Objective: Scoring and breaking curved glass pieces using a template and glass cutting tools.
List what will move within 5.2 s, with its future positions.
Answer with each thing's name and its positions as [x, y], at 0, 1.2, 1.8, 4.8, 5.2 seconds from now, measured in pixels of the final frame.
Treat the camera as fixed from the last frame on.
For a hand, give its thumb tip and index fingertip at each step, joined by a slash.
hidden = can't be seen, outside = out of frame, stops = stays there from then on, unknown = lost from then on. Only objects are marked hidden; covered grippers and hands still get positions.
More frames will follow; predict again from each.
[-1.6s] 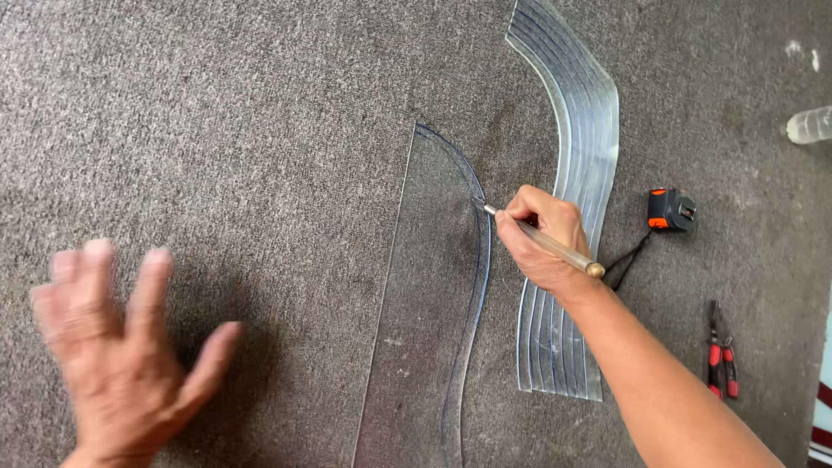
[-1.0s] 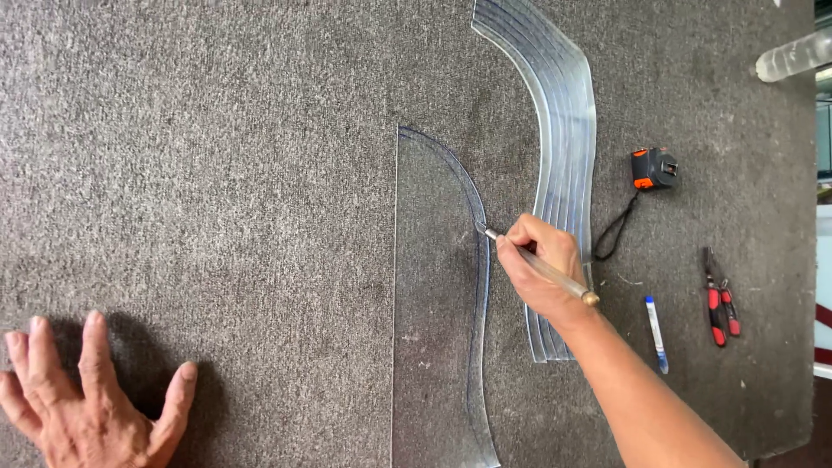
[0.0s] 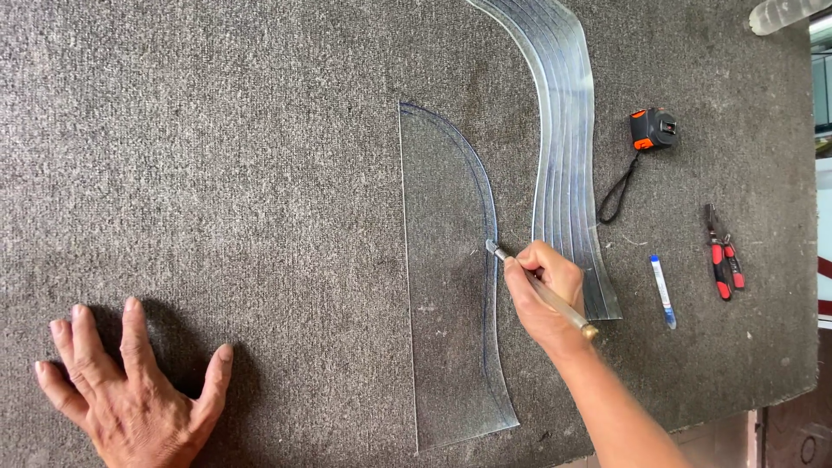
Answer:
glass cutter with brass end: [542, 290] [540, 392] [544, 433] [582, 219] [582, 219]
glass sheet with curved edge: [451, 279] [451, 279] [451, 279] [387, 243] [417, 217]
red and black pliers: [722, 254] [722, 254] [722, 254] hidden [660, 378]
left hand: [222, 351]/[129, 304] [239, 357]/[140, 309] [259, 357]/[158, 307] [385, 404]/[401, 405] [425, 358]/[441, 361]
right hand: [507, 260]/[518, 280] [511, 357]/[520, 376] [515, 397]/[529, 419] unknown

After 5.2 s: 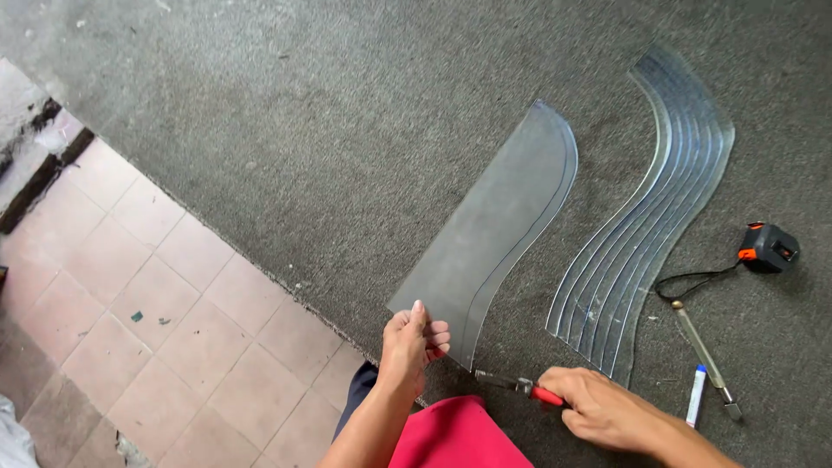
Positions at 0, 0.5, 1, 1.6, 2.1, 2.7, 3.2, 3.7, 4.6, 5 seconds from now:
glass sheet with curved edge: [494, 234] [495, 227] [493, 228] [493, 229] [453, 241] [445, 215] stops
narrow curved glass strip: hidden hidden hidden hidden [530, 255] [552, 261] [572, 238] [565, 219] [594, 215] [632, 198]
red and black pliers: [526, 387] [517, 366] [511, 366] [504, 364] [529, 391] [561, 419] [784, 398] [793, 404] [788, 414] [795, 398]
left hand: [416, 304]/[427, 320] [419, 300]/[429, 318] [415, 302]/[426, 320] [413, 302]/[422, 320] [384, 313]/[393, 324] [489, 302]/[465, 294] [587, 247]/[560, 244] [587, 229]/[568, 220] [619, 204]/[609, 194] [606, 320]/[633, 230]
right hand: [568, 413]/[552, 399] [553, 379]/[547, 374] [543, 371]/[539, 367] [537, 372]/[527, 367] [570, 402]/[566, 397] [603, 436]/[601, 429] [794, 425]/[790, 411] [812, 415]/[830, 424] [812, 419]/[829, 429] [823, 405]/outside

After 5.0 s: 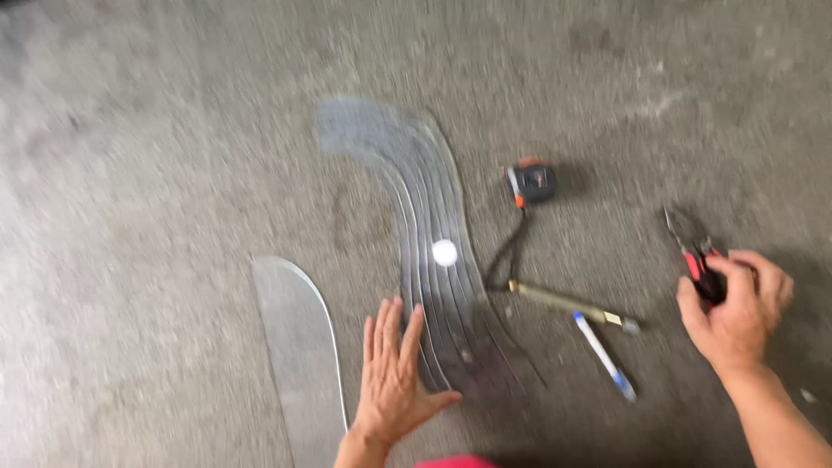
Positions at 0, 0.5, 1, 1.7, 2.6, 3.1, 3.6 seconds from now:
glass sheet with curved edge: [302, 364] [302, 364] [302, 364] [350, 358] [323, 390] stops
red and black pliers: [695, 257] [720, 260] stops
white and blue marker: [605, 355] [605, 355] [605, 355] [605, 355] [472, 456] outside [203, 351]
blue marker cap: [624, 386] [624, 386] [624, 386] [624, 386] hidden hidden [150, 354]
left hand: [457, 399]/[413, 306] [439, 427]/[390, 341] [441, 422]/[392, 337] [351, 425]/[304, 428] outside [202, 425]/[210, 430] [142, 346]/[121, 353]
right hand: [691, 292]/[716, 285] [506, 425]/[510, 353] [510, 413]/[508, 346] [655, 376]/[671, 365] outside outside [164, 340]/[164, 330]

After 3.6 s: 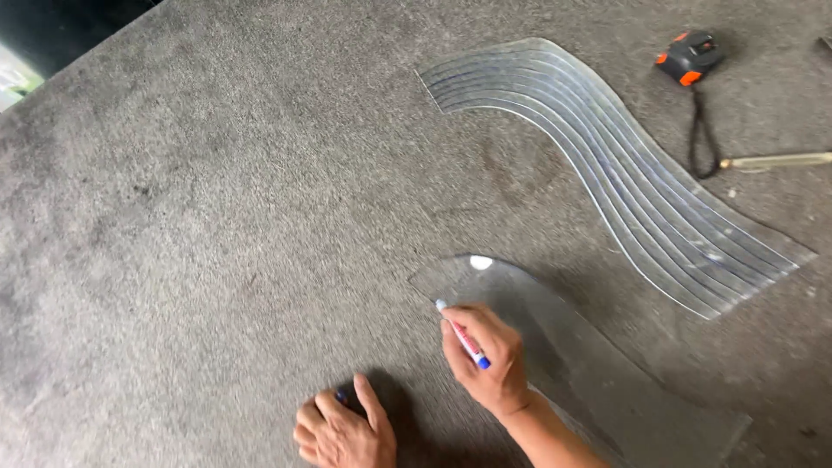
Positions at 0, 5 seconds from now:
white and blue marker: [464, 337] [633, 412]
right hand: [449, 323]/[451, 308] [634, 383]/[649, 382]

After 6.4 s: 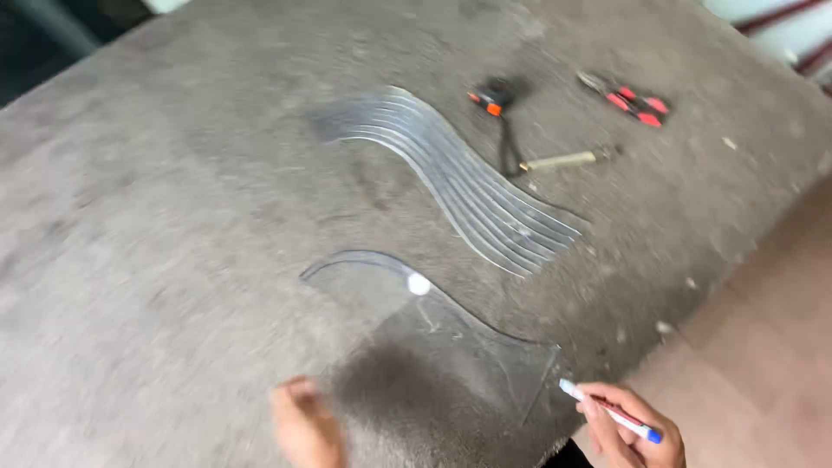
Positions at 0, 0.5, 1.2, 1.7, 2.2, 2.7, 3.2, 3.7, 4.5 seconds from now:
glass cutter with brass end: [568, 160] [568, 160] [568, 160] [568, 160] [568, 160] [568, 160] [568, 160] [568, 160] [597, 92]
glass sheet with curved edge: [442, 331] [442, 331] [442, 331] [440, 270] [426, 283] [473, 244] [473, 244] [473, 244] [433, 282]
white and blue marker: [611, 411] [603, 286] [674, 181] [621, 126] [612, 150] [626, 184] [624, 175] [623, 178] [606, 160]
blue marker cap: hidden [518, 340] [640, 215] hidden hidden hidden hidden hidden [635, 149]
left hand: [304, 391]/[301, 382] [496, 336]/[508, 344] [631, 209]/[630, 219] [445, 299]/[410, 325] [435, 306]/[403, 333] [618, 143]/[590, 148] [603, 162]/[612, 182] [609, 169]/[598, 184] [428, 292]/[394, 308]
right hand: [592, 402]/[590, 392] [599, 285]/[586, 294] [645, 202]/[632, 211] [629, 146]/[647, 147] [635, 168]/[650, 153] [647, 204]/[655, 190] [655, 163]/[658, 156] [638, 178]/[627, 173] [591, 126]/[592, 123]

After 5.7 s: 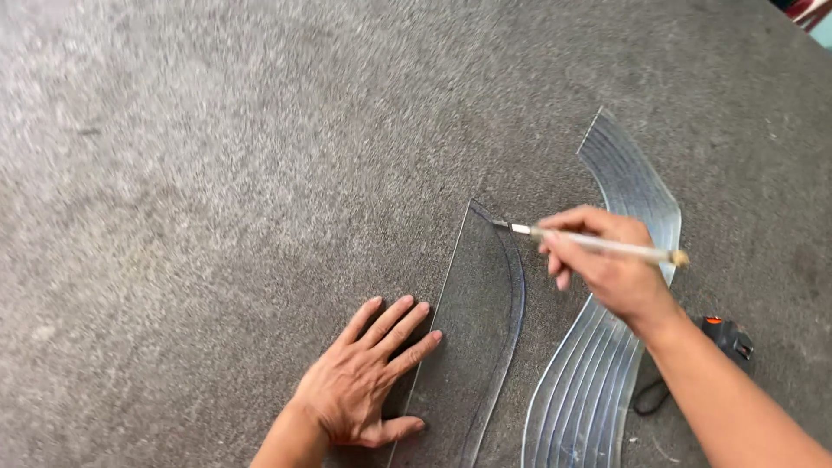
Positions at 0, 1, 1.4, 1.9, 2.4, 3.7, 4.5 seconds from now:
glass cutter with brass end: [591, 242] [544, 209] [544, 209] [546, 212] [543, 218] [562, 250] [576, 297]
left hand: [423, 429]/[435, 328] [431, 415]/[443, 322] [434, 415]/[445, 321] stops
right hand: [550, 240]/[543, 233] [507, 207]/[517, 205] [506, 206]/[517, 204] [506, 208]/[524, 208] [502, 212]/[519, 209] [522, 236]/[539, 241] [532, 273]/[545, 286]

